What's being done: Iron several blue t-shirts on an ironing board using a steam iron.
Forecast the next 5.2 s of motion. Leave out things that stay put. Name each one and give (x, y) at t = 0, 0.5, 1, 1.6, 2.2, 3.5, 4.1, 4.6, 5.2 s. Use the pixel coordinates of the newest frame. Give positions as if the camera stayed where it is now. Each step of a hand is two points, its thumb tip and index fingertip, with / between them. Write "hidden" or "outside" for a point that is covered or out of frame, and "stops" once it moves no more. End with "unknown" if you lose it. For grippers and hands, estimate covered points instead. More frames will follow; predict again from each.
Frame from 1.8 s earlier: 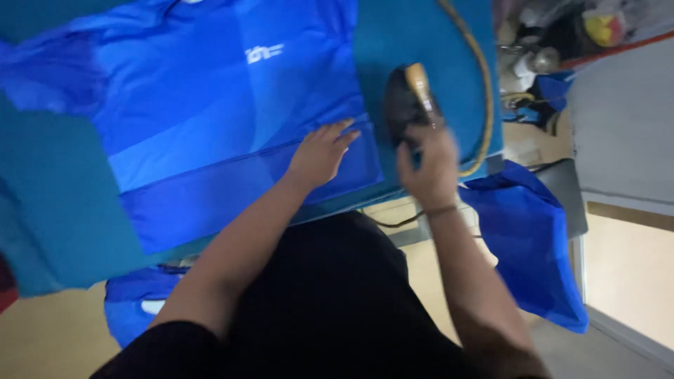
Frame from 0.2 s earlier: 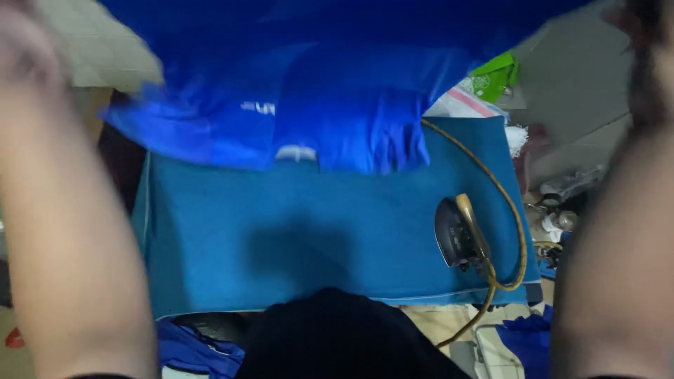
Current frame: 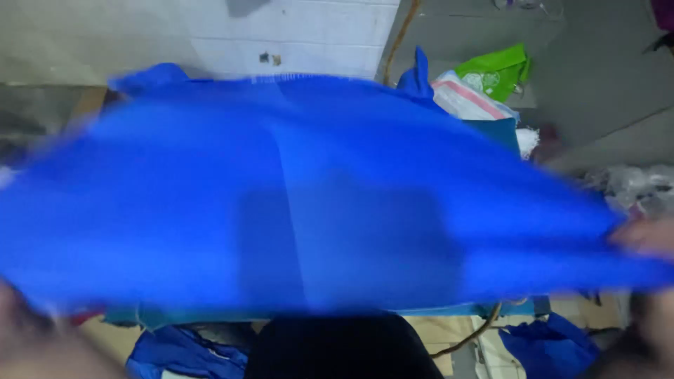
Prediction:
black steam iron with wooden handle: (442, 234) (442, 234) (442, 234) (442, 234) (442, 234) (442, 234) (442, 234) (442, 234) (512, 281)
blue t-shirt with white print: (316, 195) (305, 207) (308, 217) (311, 251) (308, 267) (303, 248) (305, 258) (286, 278) (286, 278)
right hand: (591, 286)/(601, 275) (426, 318)/(426, 309) (413, 265)/(427, 261) (425, 305)/(423, 304) (418, 327)/(423, 332) (441, 240)/(457, 239) (437, 251)/(453, 234) (427, 267)/(441, 231) (501, 273)/(492, 243)

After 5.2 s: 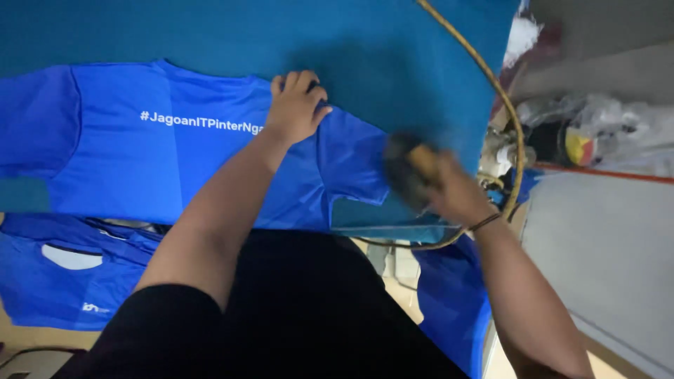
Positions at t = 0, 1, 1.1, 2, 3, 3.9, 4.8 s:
black steam iron with wooden handle: (415, 172) (348, 176) (344, 160) (266, 146) (142, 99) (3, 43) outside
left hand: (327, 107)/(321, 96) (332, 104)/(322, 93) (331, 102)/(321, 94) (96, 120)/(81, 111) (112, 72)/(105, 67) outside outside
right hand: (426, 184)/(428, 150) (380, 199)/(372, 187) (372, 177)/(372, 164) (342, 151)/(348, 132) (232, 127)/(224, 117) (72, 61)/(83, 53) outside

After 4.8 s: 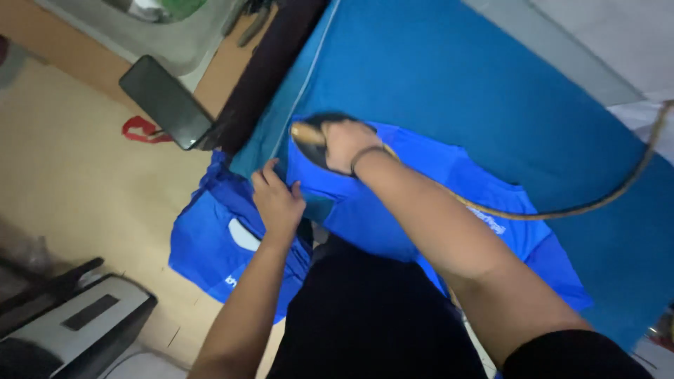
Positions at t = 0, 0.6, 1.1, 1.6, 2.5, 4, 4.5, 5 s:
black steam iron with wooden handle: (324, 141) (548, 275) (593, 324) stops
blue t-shirt with white print: (421, 195) (438, 210) (389, 275) (403, 345) outside hidden hidden hidden
left hand: (296, 180)/(275, 157) (363, 134)/(357, 120) (309, 286)/(312, 283) unknown
right hand: (333, 143)/(331, 135) (564, 285)/(593, 282) (514, 319)/(533, 306) outside outside unknown

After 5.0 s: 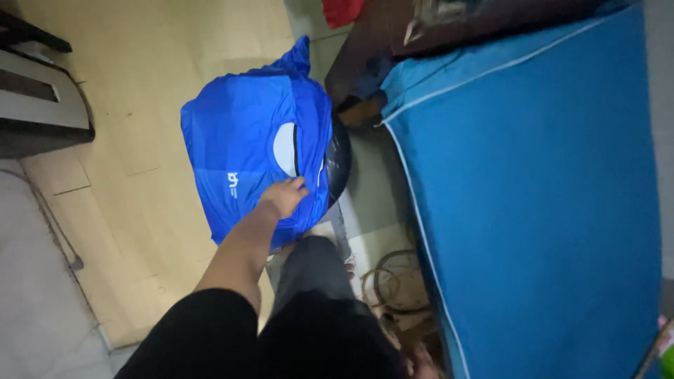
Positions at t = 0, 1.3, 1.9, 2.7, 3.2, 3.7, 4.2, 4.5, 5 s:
blue t-shirt with white print: (296, 58) (288, 123) outside (475, 284) (401, 330) outside (424, 289) (550, 288) (484, 263)
left hand: (293, 199)/(304, 190) (215, 137)/(205, 109) (219, 156)/(211, 124) (351, 176)/(351, 147) (344, 316)/(360, 290) (403, 296)/(433, 293) unknown

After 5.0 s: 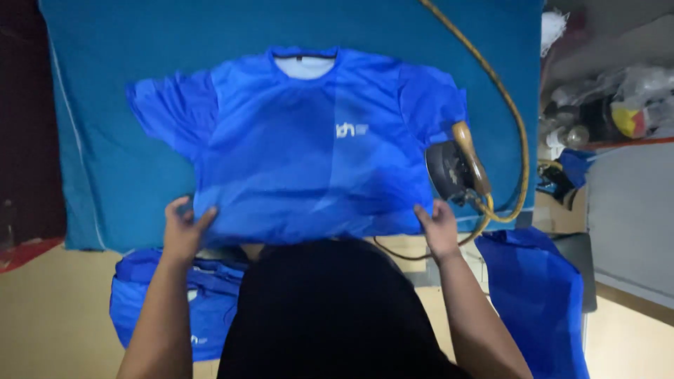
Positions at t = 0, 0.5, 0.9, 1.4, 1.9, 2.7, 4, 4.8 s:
black steam iron with wooden handle: (456, 168) (456, 168) (472, 166) (498, 154) stops
blue t-shirt with white print: (314, 153) (307, 188) (299, 188) (291, 191) (287, 189) (285, 191) (292, 192) (297, 187)
left hand: (211, 211)/(191, 200) (195, 260)/(196, 257) (188, 263)/(188, 261) (144, 186)/(122, 181) (112, 190)/(100, 190) (116, 194)/(107, 198) (96, 203)/(78, 177) (120, 171)/(111, 162)
right hand: (418, 208)/(424, 206) (423, 249)/(425, 250) (485, 173)/(511, 176) (437, 169)/(462, 169) (458, 187)/(467, 190) (461, 189)/(466, 192) (466, 197)/(476, 179) (451, 177)/(462, 152)

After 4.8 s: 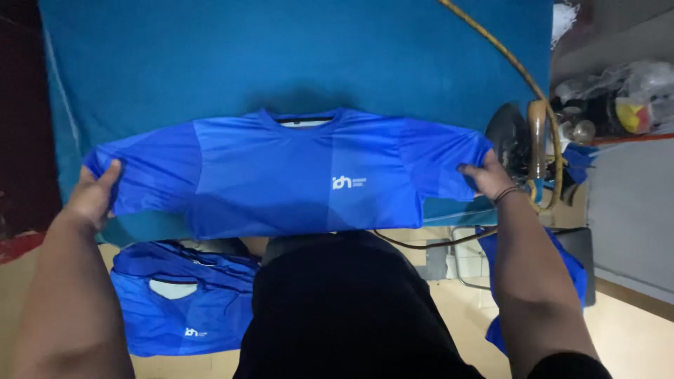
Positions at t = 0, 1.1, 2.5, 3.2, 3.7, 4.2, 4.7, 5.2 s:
black steam iron with wooden handle: (518, 142) (518, 142) (517, 144) (443, 164) (461, 168) (408, 153) (360, 154) (343, 131)
blue t-shirt with white print: (303, 177) (304, 192) (310, 194) (297, 196) stops
left hand: (116, 159)/(106, 150) (347, 127)/(343, 118) (413, 135)/(405, 131) (411, 132)/(403, 128) (406, 124)/(398, 120) (357, 133)/(349, 121) (322, 118)/(319, 117) (251, 147)/(248, 141)
right hand: (462, 166)/(474, 140) (468, 191)/(482, 157) (522, 161)/(551, 154) (458, 182)/(453, 173) (465, 186)/(470, 181) (417, 165)/(421, 163) (374, 165)/(372, 162) (353, 141)/(357, 136)

